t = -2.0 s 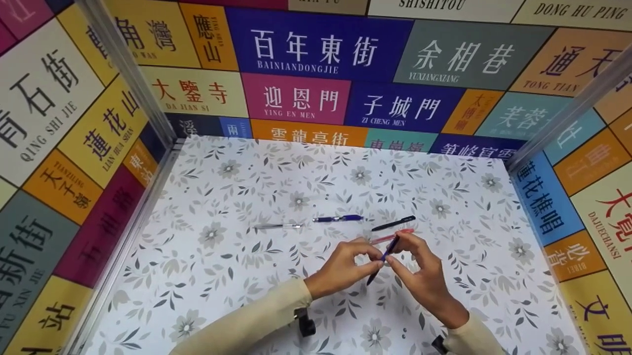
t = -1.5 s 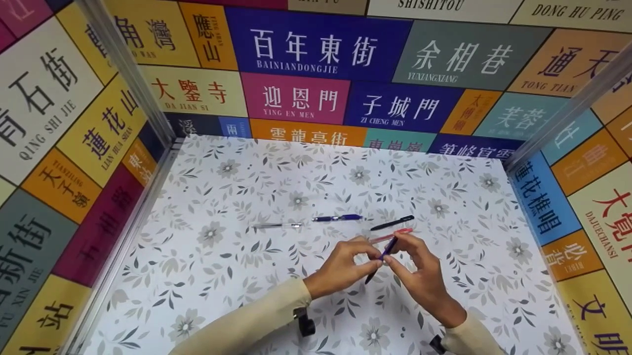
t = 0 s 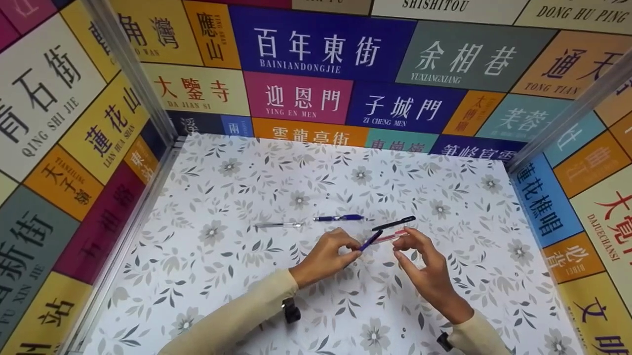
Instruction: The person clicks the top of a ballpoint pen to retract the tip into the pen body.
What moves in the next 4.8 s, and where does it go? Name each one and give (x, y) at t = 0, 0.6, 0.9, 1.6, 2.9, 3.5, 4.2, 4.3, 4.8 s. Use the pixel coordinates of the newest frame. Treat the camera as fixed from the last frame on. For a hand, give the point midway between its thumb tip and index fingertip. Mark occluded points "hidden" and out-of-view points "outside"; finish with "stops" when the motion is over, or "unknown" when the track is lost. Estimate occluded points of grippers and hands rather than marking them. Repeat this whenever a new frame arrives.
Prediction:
blue pen with dark grip: (361, 248) (344, 242) (337, 244) (332, 242) (309, 246) stops
left hand: (368, 247) (348, 243) (341, 242) (335, 238) (356, 237) (366, 232) (376, 225) (378, 224) (385, 220)
right hand: (406, 238) (408, 239) (408, 239) (409, 240) (414, 243) (427, 246) (440, 249) stops

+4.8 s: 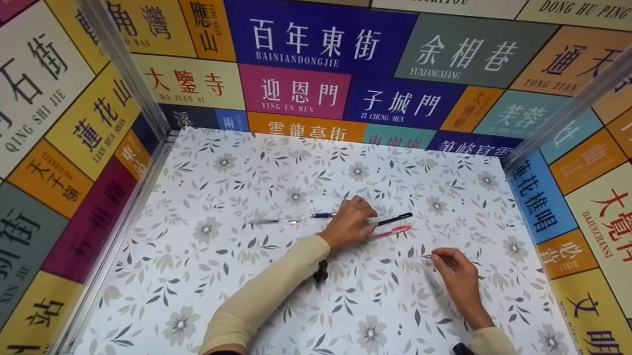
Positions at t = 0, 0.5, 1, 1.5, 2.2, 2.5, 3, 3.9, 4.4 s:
left hand: (382, 217) (384, 217) (387, 218) (391, 218) (391, 216) (386, 218) (390, 212) (385, 223) (384, 230)
right hand: (439, 249) (437, 251) (435, 253) (437, 254) (440, 255) (438, 254) (436, 253) (429, 246) (424, 243)

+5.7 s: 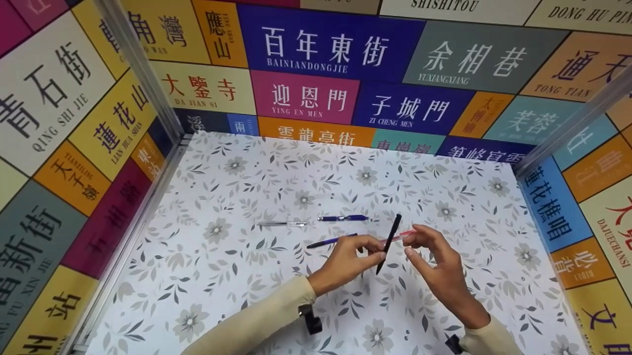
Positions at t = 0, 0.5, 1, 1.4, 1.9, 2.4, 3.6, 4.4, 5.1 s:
black pen: (389, 244) (390, 248) (395, 252) (397, 253) (398, 253) (403, 256) (402, 254) (390, 242) (384, 235)
left hand: (392, 248) (393, 253) (398, 258) (400, 259) (402, 258) (407, 260) (405, 259) (389, 246) (386, 237)
right hand: (416, 235) (413, 231) (410, 230) (407, 232) (409, 234) (415, 236) (417, 235) (429, 242) (432, 250)

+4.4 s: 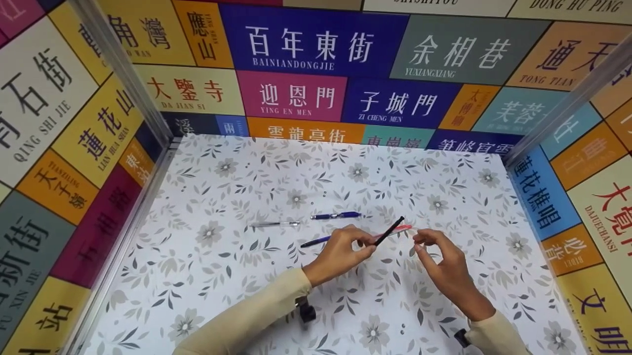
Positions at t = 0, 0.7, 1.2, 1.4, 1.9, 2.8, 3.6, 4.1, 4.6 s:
black pen: (382, 238) (374, 229) (376, 227) (377, 226) (382, 221) (377, 217) (391, 219) stops
left hand: (382, 242) (379, 233) (376, 229) (377, 226) (378, 224) (375, 219) (394, 225) stops
right hand: (421, 236) (424, 243) (426, 247) (428, 248) (428, 251) (427, 251) (427, 253) (431, 255) (433, 256)

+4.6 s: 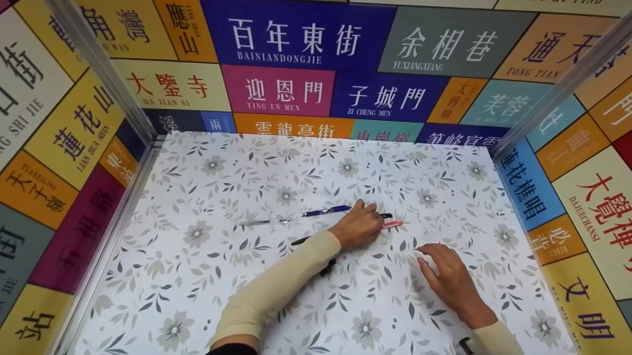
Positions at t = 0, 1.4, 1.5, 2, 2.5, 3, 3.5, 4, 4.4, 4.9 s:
red and clear pen: (389, 225) (390, 228) (391, 230) (401, 239) (400, 249) (396, 248) (388, 243) (381, 245) (377, 245) (374, 245)
left hand: (385, 223) (388, 228) (391, 229) (400, 237) (403, 246) (400, 245) (392, 241) (385, 243) stops
right hand: (423, 250) (428, 252) (428, 251) (427, 248) (424, 240) (427, 230) (411, 226) (394, 223) (391, 224) (387, 224)

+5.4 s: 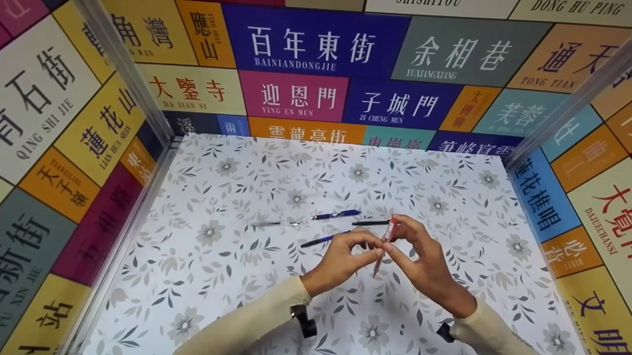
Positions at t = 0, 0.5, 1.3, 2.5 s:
right hand: (394, 229) (397, 228) (400, 231) (427, 245)

